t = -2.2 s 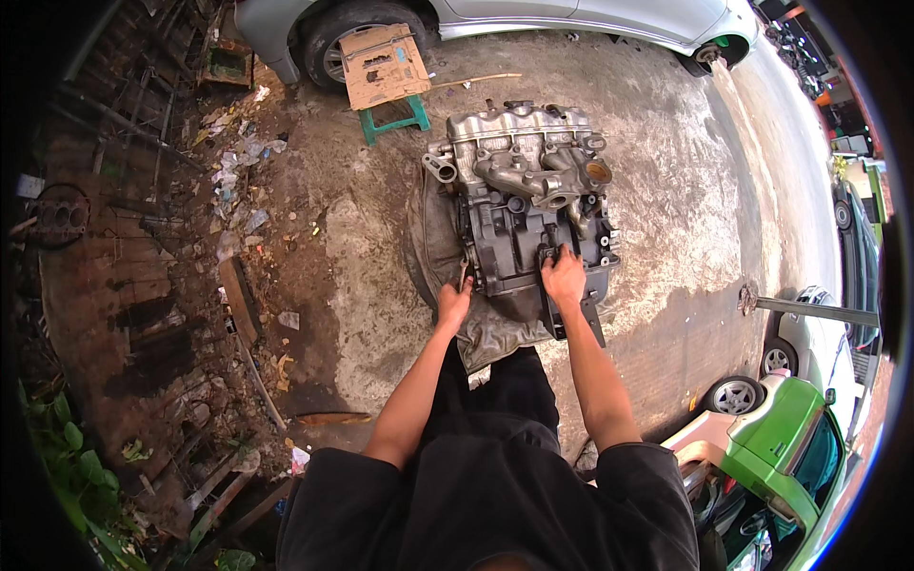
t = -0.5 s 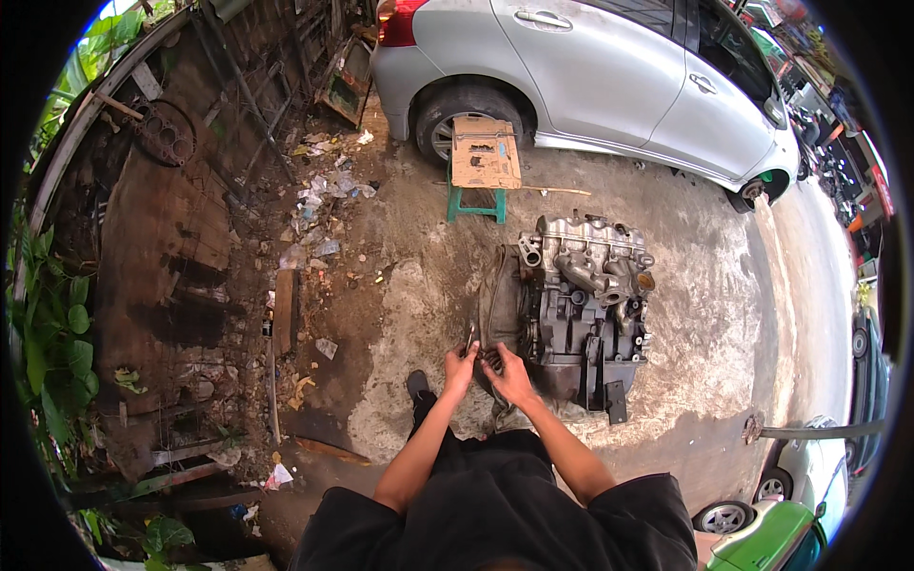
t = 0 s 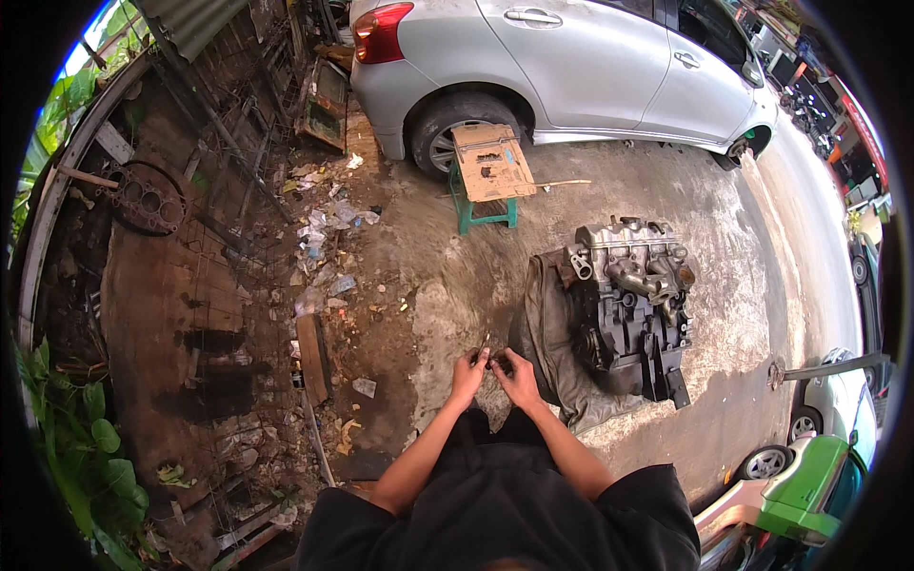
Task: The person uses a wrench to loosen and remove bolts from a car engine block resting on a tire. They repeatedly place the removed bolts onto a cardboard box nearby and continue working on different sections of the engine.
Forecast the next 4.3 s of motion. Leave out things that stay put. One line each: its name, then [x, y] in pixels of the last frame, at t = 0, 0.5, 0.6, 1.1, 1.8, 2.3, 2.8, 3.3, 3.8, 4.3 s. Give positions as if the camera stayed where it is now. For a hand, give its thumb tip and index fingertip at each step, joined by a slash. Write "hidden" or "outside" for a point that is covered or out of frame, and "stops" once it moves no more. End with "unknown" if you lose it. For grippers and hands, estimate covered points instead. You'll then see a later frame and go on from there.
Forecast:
metal wrench: [483, 347] [455, 283] [454, 265] [448, 199] [466, 153] [489, 153] [489, 132] [472, 173] [455, 216] [501, 292]
small dark bolt: [496, 360] [479, 291] [477, 268] [492, 206] [516, 181] [517, 191] [519, 172] hidden hidden hidden
left hand: [487, 349]/[488, 356] [466, 292]/[466, 294] [463, 270]/[462, 273] [451, 201]/[454, 207] [467, 155]/[472, 158] [490, 154]/[495, 157] [491, 135]/[493, 137] [473, 172]/[470, 165] [460, 217]/[445, 206] [513, 301]/[477, 276]
right hand: [493, 365]/[499, 357] [476, 290]/[479, 287] [473, 268]/[474, 267] [489, 205]/[491, 206] [514, 182]/[520, 184] [518, 190]/[522, 192] [530, 179]/[530, 180] [521, 212]/[519, 211] [542, 264]/[539, 260] [616, 345]/[610, 339]

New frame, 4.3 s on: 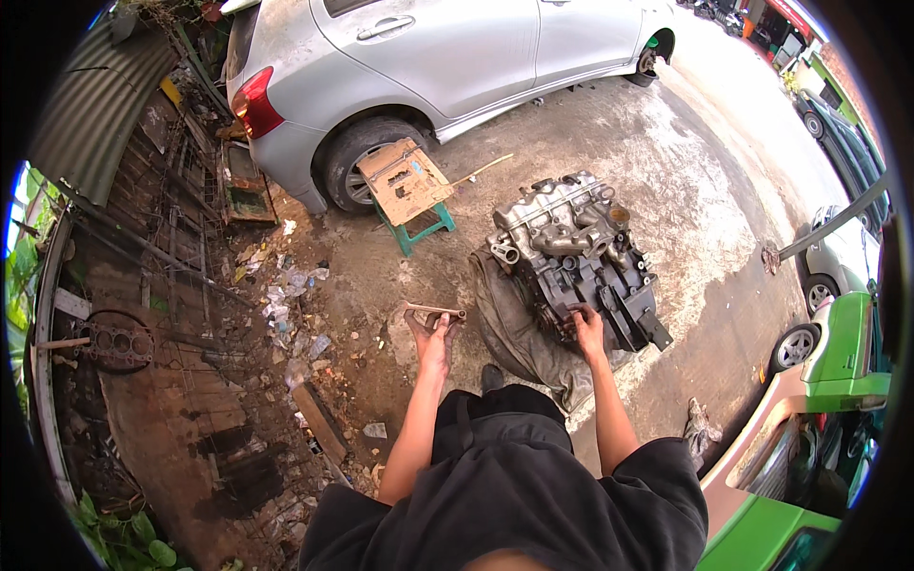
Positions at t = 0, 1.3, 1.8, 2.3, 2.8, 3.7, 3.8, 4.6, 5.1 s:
metal wrench: [434, 310] [547, 376] [524, 343] [528, 324] [533, 322] [535, 298] [532, 298] [524, 295] [528, 291]
left hand: [446, 315]/[408, 303] [555, 366]/[549, 372] [531, 339]/[525, 341] [533, 320]/[519, 321] [543, 330]/[535, 317] [530, 294]/[541, 307] [529, 295]/[539, 304] [522, 295]/[527, 294] [524, 293]/[528, 292]
right hand: [574, 311]/[567, 308] [589, 302]/[580, 277] [582, 301]/[566, 279] [588, 301]/[569, 281] stops

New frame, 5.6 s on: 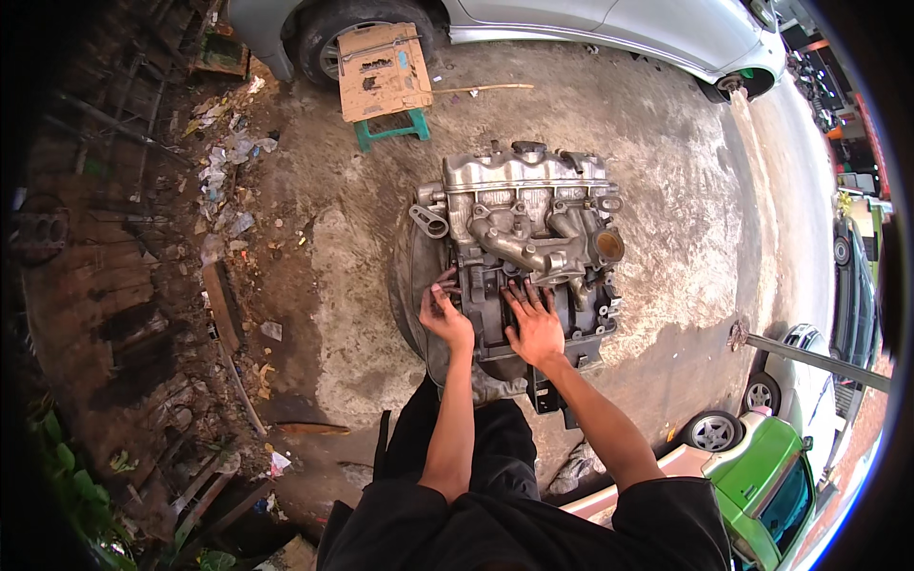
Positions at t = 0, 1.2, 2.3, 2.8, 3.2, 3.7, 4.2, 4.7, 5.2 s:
metal wrench: [443, 281] [428, 268] [450, 270] [432, 284] [419, 289] [431, 289] [451, 306] [448, 290] [432, 291]
left hand: [433, 284]/[449, 281] [423, 272]/[433, 265] [453, 273]/[454, 262] [435, 286]/[434, 276] [426, 293]/[398, 283] [442, 296]/[411, 284] [456, 316]/[455, 303] [447, 301]/[443, 291] [432, 282]/[432, 281]

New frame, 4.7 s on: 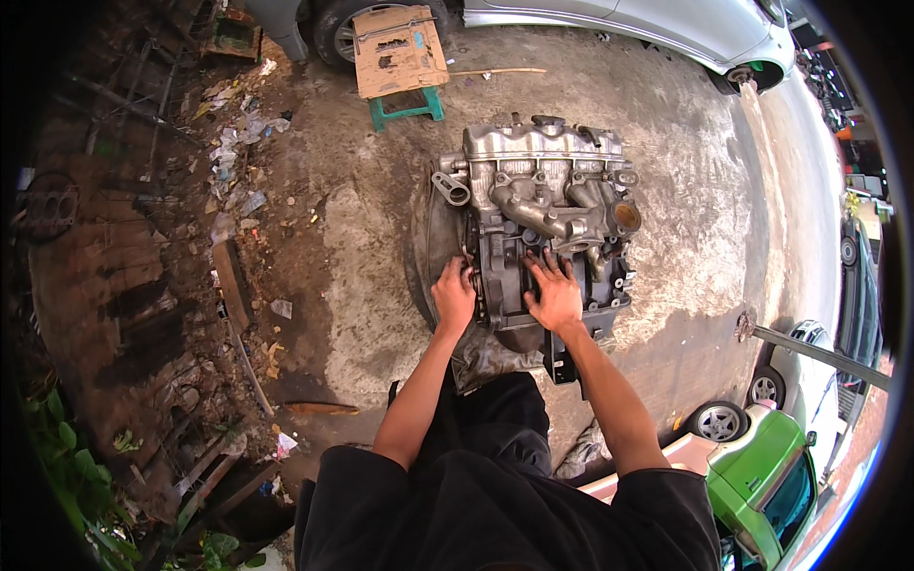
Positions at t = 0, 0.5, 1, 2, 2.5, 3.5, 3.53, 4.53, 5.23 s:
metal wrench: [466, 261] [448, 264] [454, 267] [455, 255] [450, 268] [453, 257] [456, 262] [461, 277] [436, 262]
left hand: [465, 272]/[461, 262] [449, 254]/[448, 254] [459, 272]/[459, 266] [454, 254]/[458, 256] [456, 271]/[455, 265] [457, 249]/[454, 257] [453, 249]/[452, 257] [469, 280]/[463, 274] [439, 254]/[440, 259]

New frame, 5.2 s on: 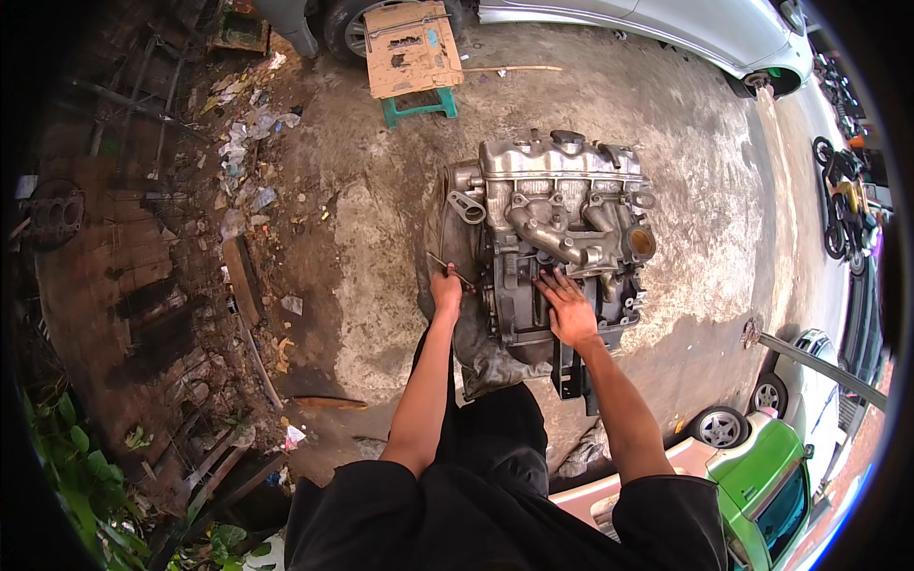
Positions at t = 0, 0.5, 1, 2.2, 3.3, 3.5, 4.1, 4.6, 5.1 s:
metal wrench: [448, 270] [461, 285] [470, 292] [466, 291] [447, 279] [457, 287] [470, 291] [473, 270] [443, 275]
left hand: [451, 263]/[452, 267] [467, 288]/[467, 285] [480, 303]/[473, 287] [485, 306]/[475, 295] [449, 277]/[440, 271] [461, 287]/[458, 286] [483, 308]/[472, 291] [470, 262]/[474, 264] [441, 271]/[442, 269]

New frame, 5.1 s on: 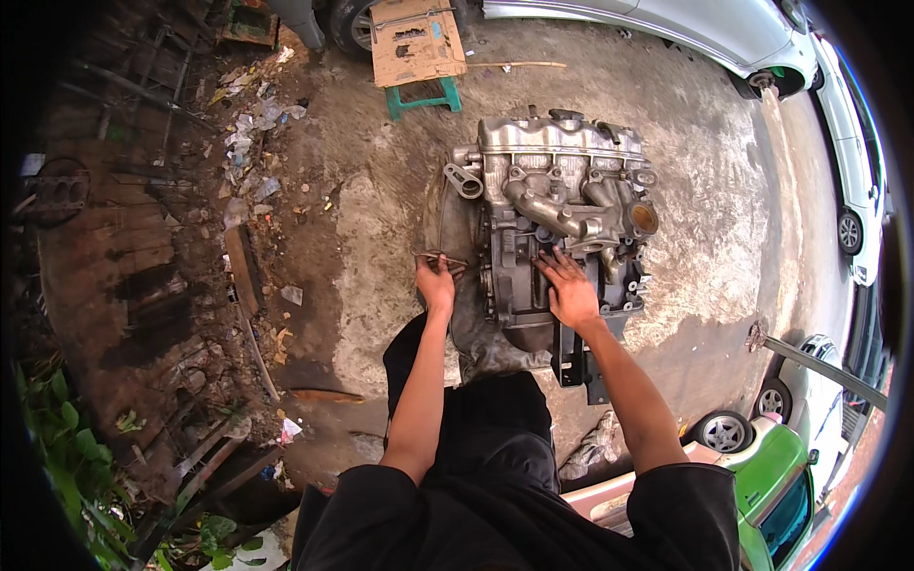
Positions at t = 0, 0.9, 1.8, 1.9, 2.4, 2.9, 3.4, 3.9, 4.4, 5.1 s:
metal wrench: [441, 258] [476, 257] [447, 263] [453, 265] [471, 273] [471, 237] [445, 257] [454, 266] [477, 259] [441, 259]
left hand: [439, 254]/[441, 253] [479, 264]/[472, 254] [447, 260]/[447, 262] [455, 261]/[457, 263] [478, 279]/[475, 274] [476, 250]/[468, 249] [442, 251]/[445, 259] [460, 267]/[463, 267] [477, 267]/[472, 253] [444, 255]/[439, 262]

